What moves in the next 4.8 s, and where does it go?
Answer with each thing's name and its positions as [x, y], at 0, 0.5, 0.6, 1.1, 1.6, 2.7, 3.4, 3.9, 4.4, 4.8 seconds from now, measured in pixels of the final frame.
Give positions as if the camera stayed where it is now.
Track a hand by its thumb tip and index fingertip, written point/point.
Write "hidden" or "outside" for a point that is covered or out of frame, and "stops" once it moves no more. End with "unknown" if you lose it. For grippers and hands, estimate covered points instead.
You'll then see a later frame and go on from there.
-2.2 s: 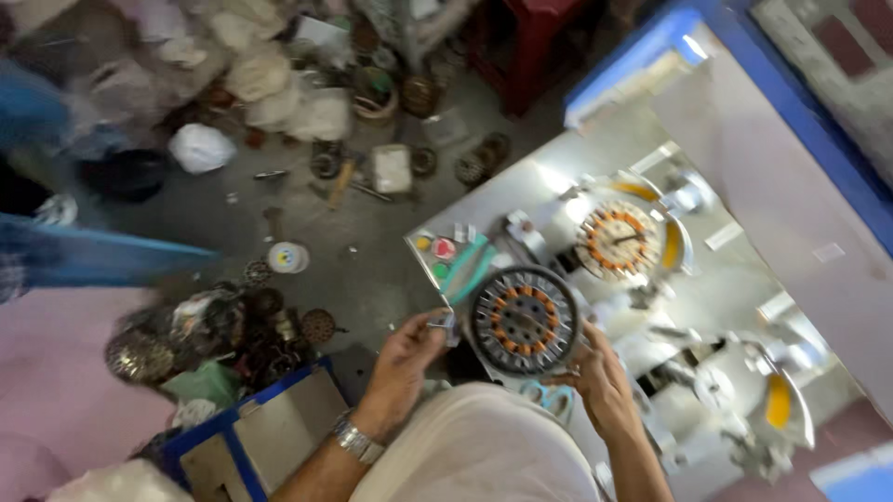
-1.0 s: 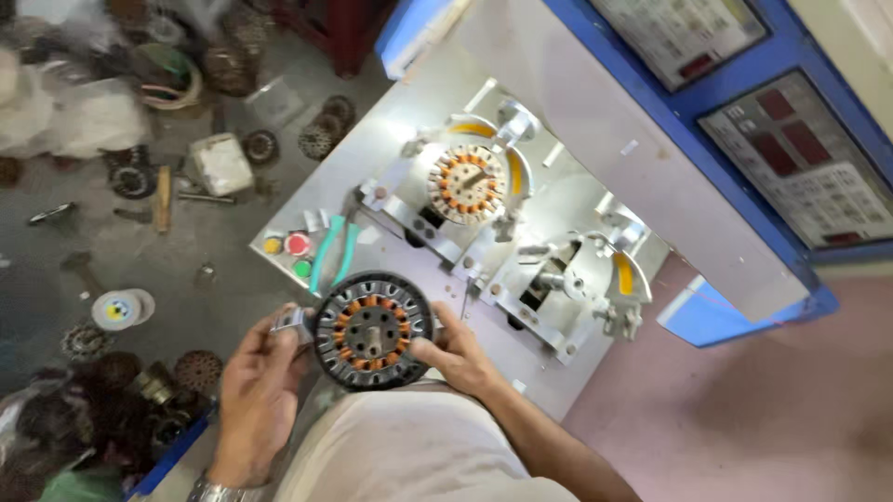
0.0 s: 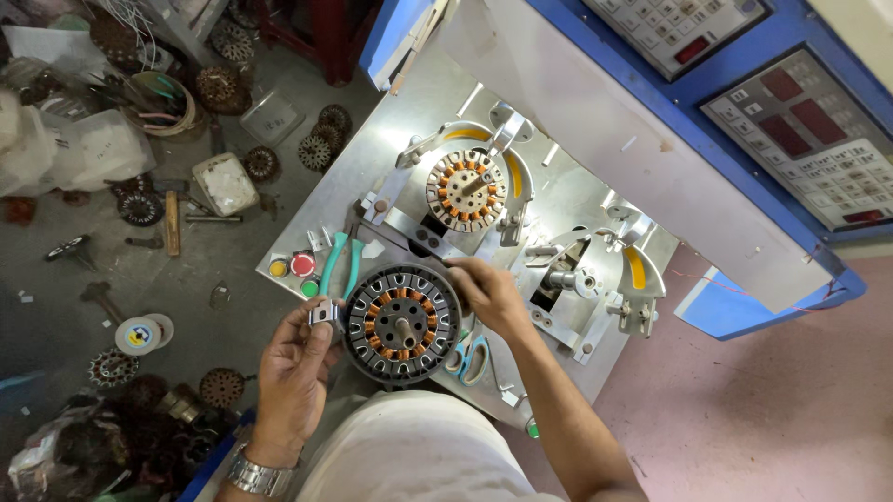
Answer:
small slotted metal block: [324, 314] [320, 335] [317, 334] [332, 347] [371, 356] [364, 399] [426, 383] [514, 394] [565, 426] [572, 422]
black hex key: hidden hidden hidden [447, 262] [494, 268] [406, 381] [480, 404] [534, 421] hidden hidden
left hand: [325, 328]/[326, 305] [317, 350]/[319, 324] [315, 351]/[315, 321] [342, 363]/[331, 329] [380, 373]/[375, 331] [376, 418]/[368, 369] [434, 400]/[423, 361] [522, 414]/[517, 372] [566, 437]/[564, 405] [576, 433]/[570, 403]
right hand: [458, 277]/[451, 269] [395, 247]/[401, 244] [398, 243]/[403, 246] [447, 279]/[454, 272] [499, 305]/[506, 269] [433, 382]/[404, 370] [489, 391]/[455, 366] [569, 419]/[549, 387] [594, 458]/[593, 415] [602, 464]/[587, 418]

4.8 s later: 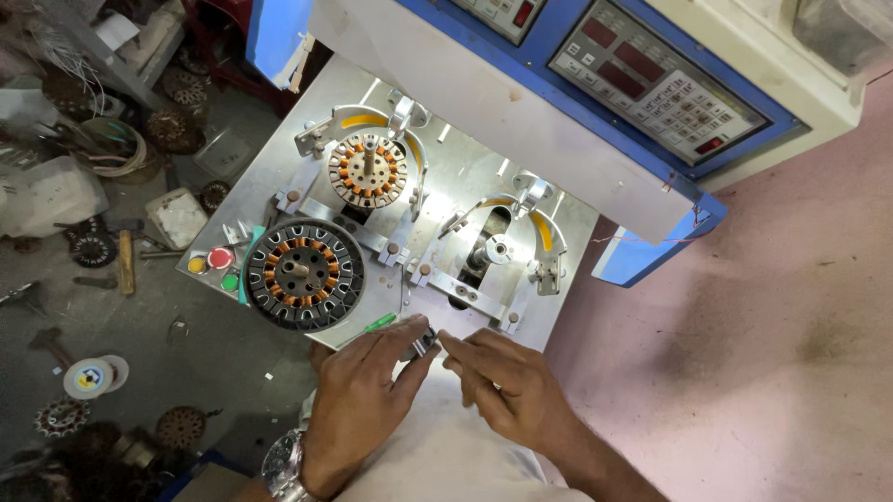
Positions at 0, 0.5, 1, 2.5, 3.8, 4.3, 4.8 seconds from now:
small slotted metal block: [423, 343] [410, 393] hidden [419, 265] [414, 258] [405, 239] [401, 236]
black hex key: hidden hidden hidden [462, 247] [450, 230] [445, 248] [442, 262]
left hand: [429, 354]/[417, 324] [413, 411]/[419, 377] [414, 324]/[426, 302] [426, 285]/[428, 250] [419, 278]/[427, 245] [409, 258]/[415, 225] [399, 241]/[408, 220]
right hand: [465, 382]/[441, 339] [462, 397]/[438, 387] [439, 321]/[437, 309] [439, 260]/[441, 231] [446, 245]/[452, 219] [428, 263]/[432, 233] [417, 270]/[422, 240]

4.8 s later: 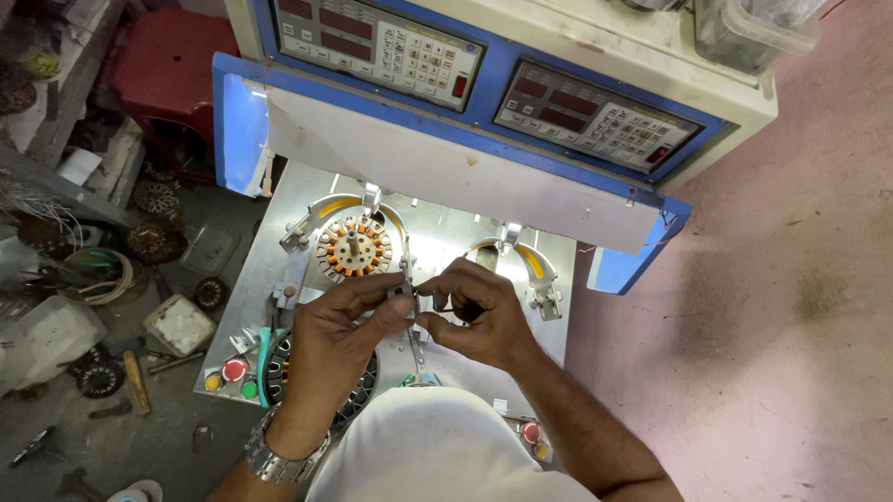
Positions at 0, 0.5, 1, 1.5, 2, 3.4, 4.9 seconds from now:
small slotted metal block: [402, 297] [384, 278] [365, 272] [361, 266] hidden [375, 268] [383, 280]
black hex key: [444, 310] [451, 281] outside outside outside hidden [442, 299]
left hand: [401, 303]/[404, 280] [379, 278]/[381, 258] [348, 262]/[343, 258] [345, 255]/[339, 258] [350, 253]/[343, 253] [367, 267]/[368, 245] [390, 297]/[382, 265]
right hand: [423, 322]/[421, 294] [422, 290]/[416, 257] outside outside outside [400, 286]/[382, 276] [403, 296]/[404, 268]

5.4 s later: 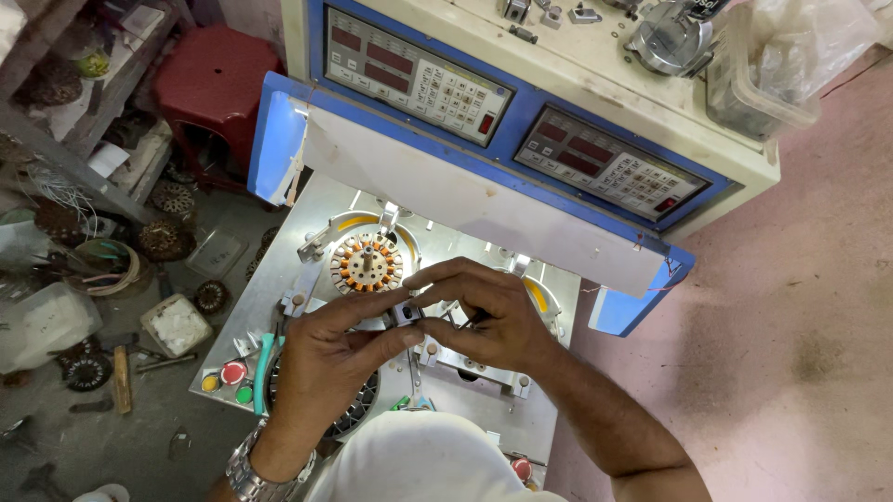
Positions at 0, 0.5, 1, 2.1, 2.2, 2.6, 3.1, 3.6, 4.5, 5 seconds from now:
black hex key: [465, 323] [468, 313] [460, 298] [445, 257] [463, 257] [445, 296] [432, 299] [412, 296] [413, 281] [431, 305]
left hand: [412, 333]/[408, 291] [412, 336]/[406, 288] [412, 326]/[404, 284] [403, 327]/[399, 296] [405, 328]/[402, 299] [409, 333]/[407, 304] stops
right hand: [422, 325]/[418, 295] [426, 324]/[422, 297] [427, 311]/[414, 295] [462, 280]/[450, 263] [470, 282]/[464, 271] [460, 294]/[446, 282] [437, 309]/[432, 296] [418, 322]/[424, 297] [412, 321]/[415, 307] [413, 316]/[421, 304]

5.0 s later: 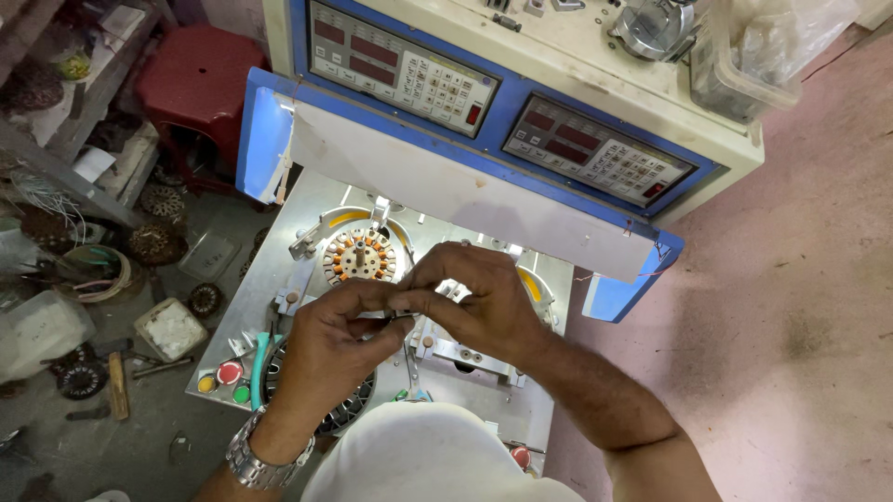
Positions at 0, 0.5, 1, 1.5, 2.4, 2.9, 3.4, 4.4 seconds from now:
small slotted metal block: [398, 310] [404, 299] [406, 301] [405, 303] [412, 311] [417, 316] [417, 324] [414, 316]
black hex key: [424, 292] [441, 312] [454, 319] [459, 325] [479, 337] [484, 349] [483, 360] [488, 345]
left hand: [405, 323]/[404, 296] [404, 324]/[402, 285] [401, 322]/[399, 288] [401, 326]/[399, 290] [410, 333]/[407, 294] [411, 336]/[408, 295] [413, 343]/[412, 301] [411, 335]/[408, 295]
right hand: [407, 303]/[415, 291] [425, 320]/[413, 281] [417, 321]/[412, 287] [421, 328]/[417, 285] [429, 328]/[426, 291] [431, 333]/[429, 294] [431, 339]/[432, 303] [434, 332]/[430, 294]

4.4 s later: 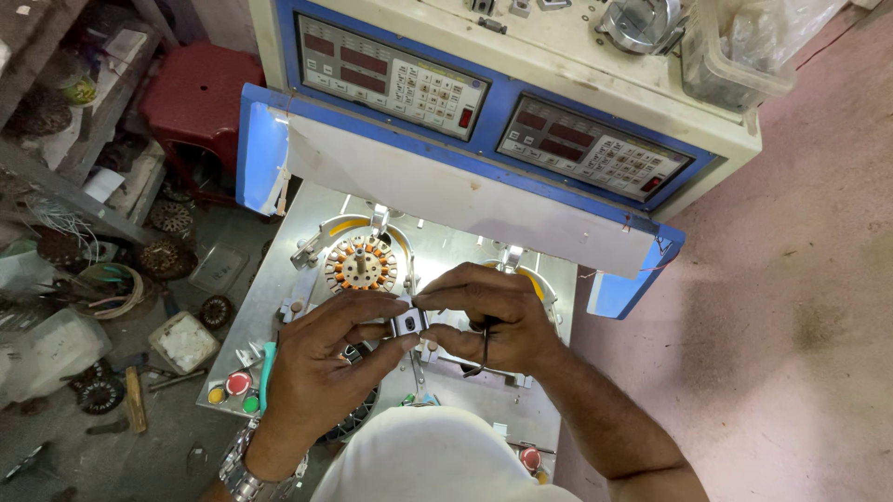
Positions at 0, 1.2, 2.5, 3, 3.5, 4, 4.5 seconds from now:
black hex key: [484, 349] [478, 344] hidden [447, 303] [430, 322] hidden hidden
right hand: [429, 337]/[423, 299] [424, 339]/[418, 307] [444, 333]/[438, 286] [460, 321]/[445, 308] [442, 326]/[425, 319] [436, 324]/[412, 318] [437, 325]/[411, 314]

